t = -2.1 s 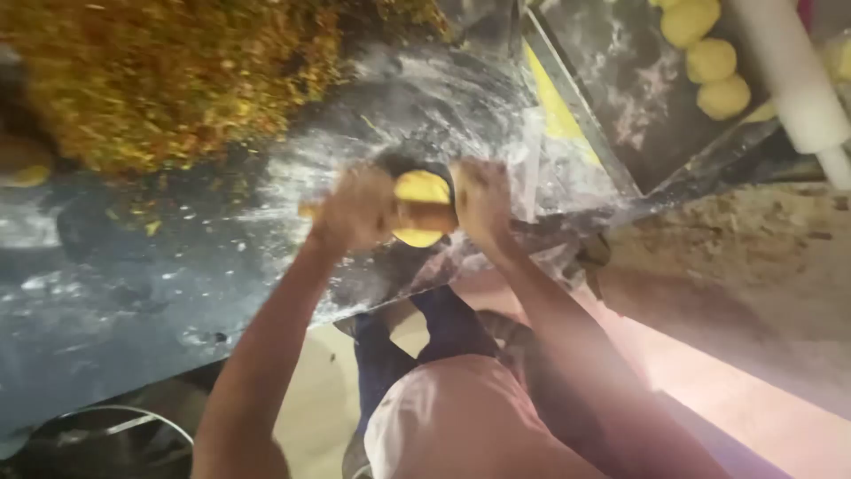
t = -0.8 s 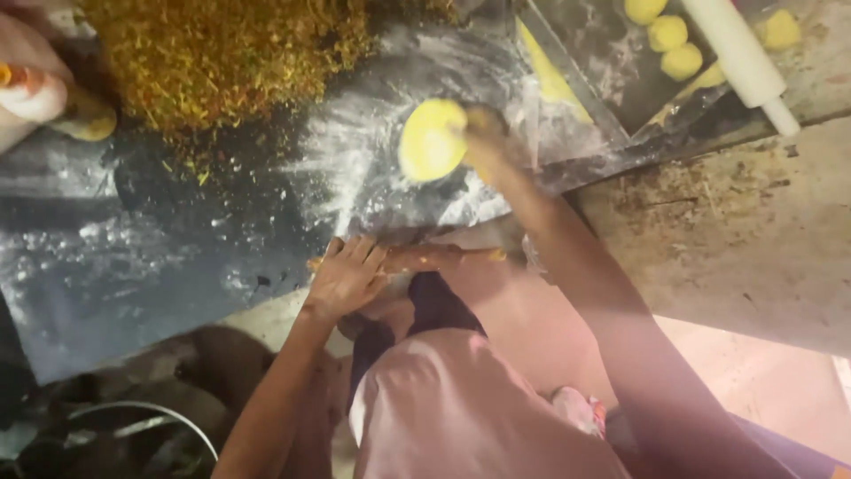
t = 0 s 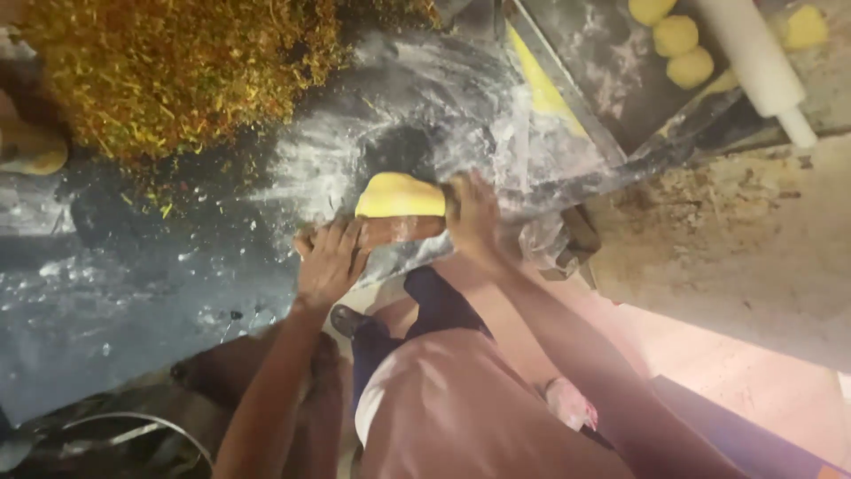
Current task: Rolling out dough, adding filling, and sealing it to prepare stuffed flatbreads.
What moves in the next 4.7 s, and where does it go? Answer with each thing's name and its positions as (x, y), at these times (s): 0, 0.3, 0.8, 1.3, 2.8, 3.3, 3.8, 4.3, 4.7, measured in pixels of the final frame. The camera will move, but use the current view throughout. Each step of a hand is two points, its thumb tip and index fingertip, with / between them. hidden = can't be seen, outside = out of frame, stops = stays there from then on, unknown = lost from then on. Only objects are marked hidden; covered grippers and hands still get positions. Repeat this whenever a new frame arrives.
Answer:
wooden rolling pin: (391, 230) (391, 277) (400, 266) (385, 147) (388, 108) (389, 173) (362, 156) (399, 232) (401, 58)
yellow dough round: (400, 200) (390, 198) (377, 169) (388, 167) stops
left hand: (372, 250)/(360, 217) (353, 295)/(361, 276) (362, 285)/(361, 258) (346, 109)/(315, 89) (354, 73)/(325, 37) (368, 188)/(343, 149) (322, 158)/(296, 148) (371, 246)/(350, 224) (371, 34)/(331, 6)
right hand: (448, 196)/(451, 179) (411, 151)/(423, 153) (407, 156)/(417, 131) (439, 94)/(446, 92) (451, 54)/(456, 51) (452, 150)/(456, 142) (406, 97)/(407, 85) (461, 207)/(460, 203) outside

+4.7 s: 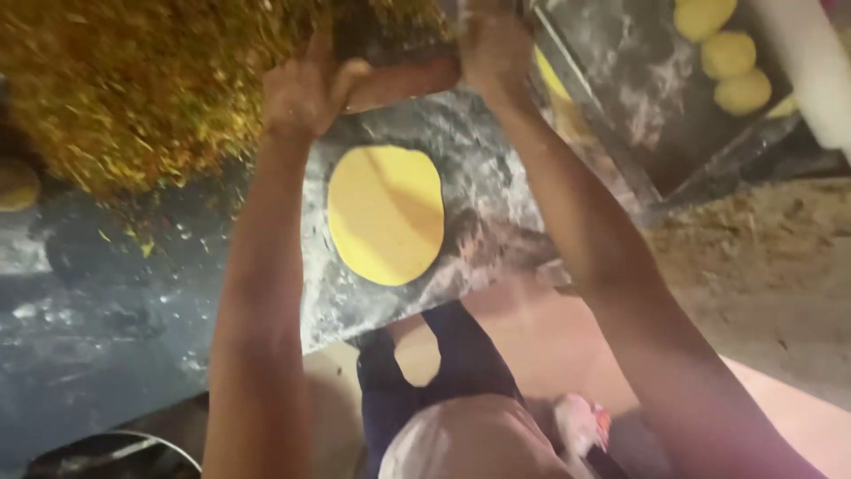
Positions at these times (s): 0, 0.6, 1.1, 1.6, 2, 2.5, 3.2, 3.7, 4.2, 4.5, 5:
wooden rolling pin: (396, 80) (338, 76) stops
yellow dough round: (386, 214) (375, 194) (325, 210) (345, 218) (345, 218) (345, 218) (345, 218) (345, 218) (356, 224) (343, 194) (341, 184)
handful of shredded vegetable filling: hidden hidden hidden hidden hidden (75, 83) (233, 172) (326, 230) (300, 254) (300, 254) (296, 248)
left hand: (360, 63)/(318, 28) (361, 140)/(374, 105) (258, 279)/(276, 255) (40, 146)/outside (25, 81)/(37, 68) outside (156, 262)/(171, 198) (262, 242)/(298, 188) (262, 236)/(275, 204) (276, 215)/(264, 219) (267, 206)/(266, 202)
right hand: (461, 19)/(472, 16) (406, 162)/(412, 146) (350, 286)/(327, 262) outside (118, 11)/outside (183, 104)/(115, 66) (247, 173)/(249, 151) (326, 265)/(310, 227) (361, 192)/(349, 176) (363, 185)/(371, 169) (379, 199)/(379, 189)

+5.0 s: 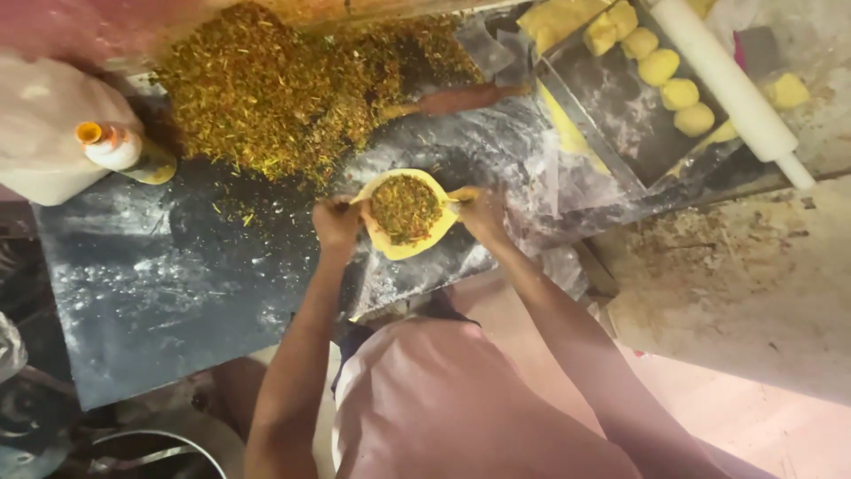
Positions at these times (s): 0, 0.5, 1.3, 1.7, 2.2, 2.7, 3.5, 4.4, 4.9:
yellow dough round: (406, 213) (412, 222) (397, 210) (400, 216) (404, 224) (406, 227) (407, 237) stops
handful of shredded vegetable filling: (406, 209) (416, 206) (386, 162) (390, 187) (395, 215) (399, 221) (403, 233) hidden hidden
left hand: (364, 208)/(364, 205) (408, 204)/(407, 198) (386, 201)/(385, 194) (385, 194)/(382, 188) (389, 194)/(386, 181) (399, 196)/(402, 190) (399, 198)/(399, 200) (409, 241)/(392, 211) (405, 236)/(402, 202)
right hand: (446, 207)/(446, 201) (418, 208)/(416, 191) (370, 138)/(354, 128) (404, 188)/(392, 189) (411, 186)/(392, 182) (424, 197)/(409, 177) (409, 200)/(408, 190) (396, 226)/(383, 227) (430, 229)/(409, 213)

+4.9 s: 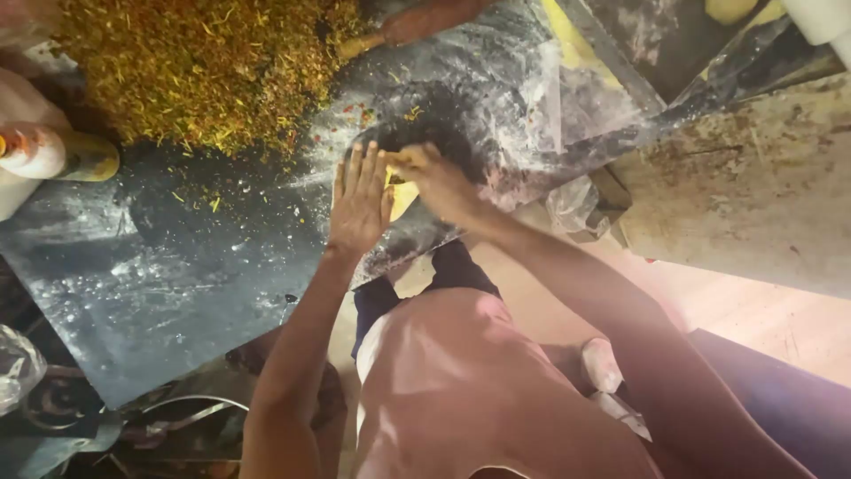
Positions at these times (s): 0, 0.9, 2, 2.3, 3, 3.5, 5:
yellow dough round: (398, 192) (390, 189) (347, 191) (352, 196) (329, 224) (332, 227) (623, 94)
left hand: (391, 192)/(381, 153) (392, 187)/(395, 164) (368, 201)/(367, 173) (359, 207)/(370, 172) (283, 245)/(298, 208) (267, 235)/(286, 198) (485, 158)/(497, 145)
right hand: (419, 180)/(391, 165) (428, 179)/(427, 161) (389, 199)/(377, 183) (395, 195)/(382, 189) (399, 155)/(434, 122) (461, 205)/(477, 166) (556, 135)/(553, 109)

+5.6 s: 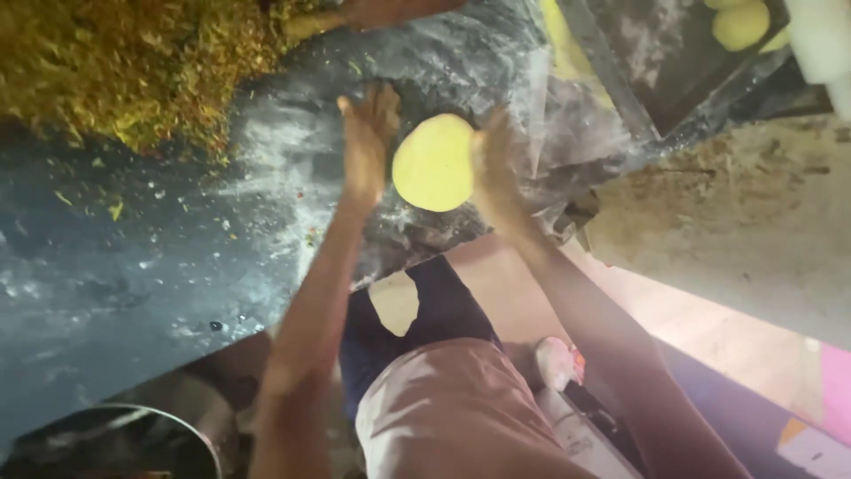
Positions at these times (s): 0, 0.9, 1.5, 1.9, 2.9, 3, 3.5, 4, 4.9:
yellow dough round: (436, 162) (448, 154) (410, 141) (379, 158) (379, 158) (392, 167) (343, 184) (369, 172) (426, 145)
left hand: (341, 108)/(373, 81) (360, 165)/(365, 118) (351, 191)/(351, 146) (310, 130)/(347, 92) (329, 159)/(360, 117) (333, 170)/(356, 123) (359, 113)/(368, 78) (345, 178)/(357, 142) (434, 217)/(419, 179)
right hand: (479, 123)/(498, 81) (448, 90)/(436, 57) (404, 84)/(412, 31) (441, 97)/(462, 52) (464, 97)/(482, 51) (447, 92)/(468, 46) (418, 111)/(427, 67) (409, 103)/(428, 58) (432, 103)/(459, 57)

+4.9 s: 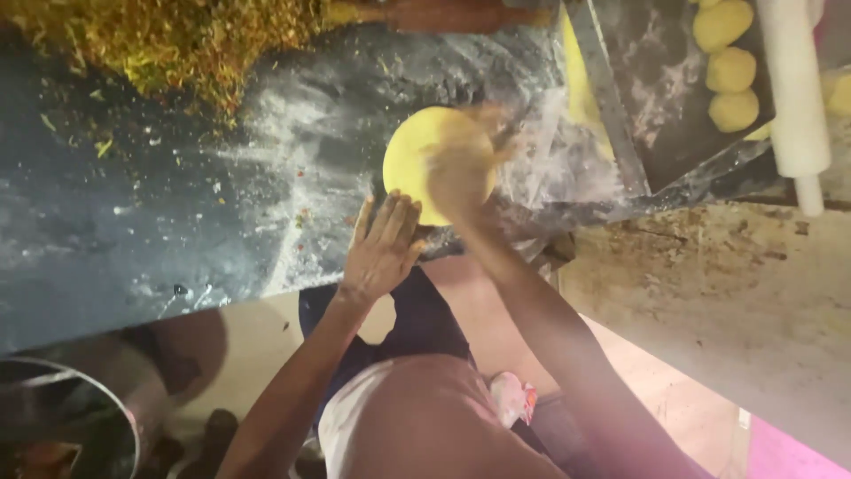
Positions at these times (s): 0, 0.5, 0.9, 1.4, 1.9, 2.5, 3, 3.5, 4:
yellow dough round: (439, 166) (421, 163) (421, 163) (421, 163) (421, 163) (444, 185) (434, 196) (243, 399) outside
left hand: (421, 240)/(414, 202) (422, 239)/(413, 201) (423, 241)/(413, 205) (387, 264)/(379, 218) (286, 196)/(257, 155) (371, 325)/(371, 311) (342, 307)/(350, 295) (282, 379)/(283, 359) outside
right hand: (439, 136)/(472, 100) (370, 78)/(392, 27) (419, 107)/(441, 56) (416, 84)/(446, 32) (363, 147)/(366, 94) (415, 161)/(434, 116) (461, 170)/(460, 146) (268, 371)/(250, 341) outside

